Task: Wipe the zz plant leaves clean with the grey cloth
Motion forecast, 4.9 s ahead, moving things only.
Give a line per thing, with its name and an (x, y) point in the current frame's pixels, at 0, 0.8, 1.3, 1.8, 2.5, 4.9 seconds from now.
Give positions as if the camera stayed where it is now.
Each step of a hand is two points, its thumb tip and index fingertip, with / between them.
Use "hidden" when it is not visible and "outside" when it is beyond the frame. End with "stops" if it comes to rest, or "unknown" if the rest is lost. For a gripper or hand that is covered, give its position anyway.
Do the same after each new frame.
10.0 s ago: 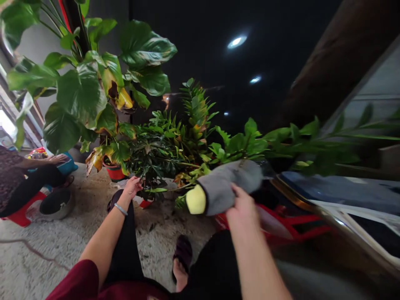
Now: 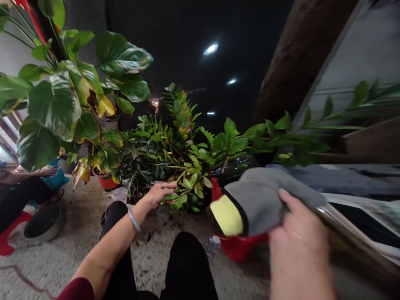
grey and yellow cloth: (259, 203) (191, 211) (195, 201) (216, 217) (144, 175) (137, 217)
left hand: (176, 192)/(178, 187) (175, 194)/(177, 188) (177, 198)/(177, 190) (134, 193)/(132, 192) (133, 184)/(131, 185) (134, 191)/(132, 190)
right hand: (264, 190)/(271, 189) (197, 210)/(198, 208) (198, 199)/(198, 199) (217, 205)/(220, 201) (143, 172)/(147, 172) (138, 199)/(140, 200)

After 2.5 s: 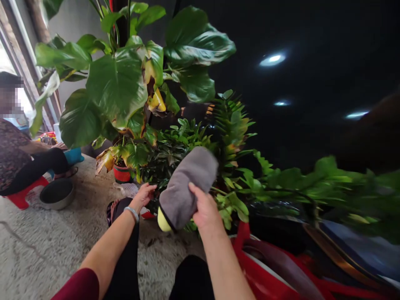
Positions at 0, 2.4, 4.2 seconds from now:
grey and yellow cloth: (186, 187) (165, 230) (168, 227)
left hand: (158, 187)/(154, 187) (155, 194)/(153, 192) (145, 175)/(142, 174)
right hand: (187, 184)/(188, 184) (171, 211)/(171, 212) (166, 219)/(163, 211)

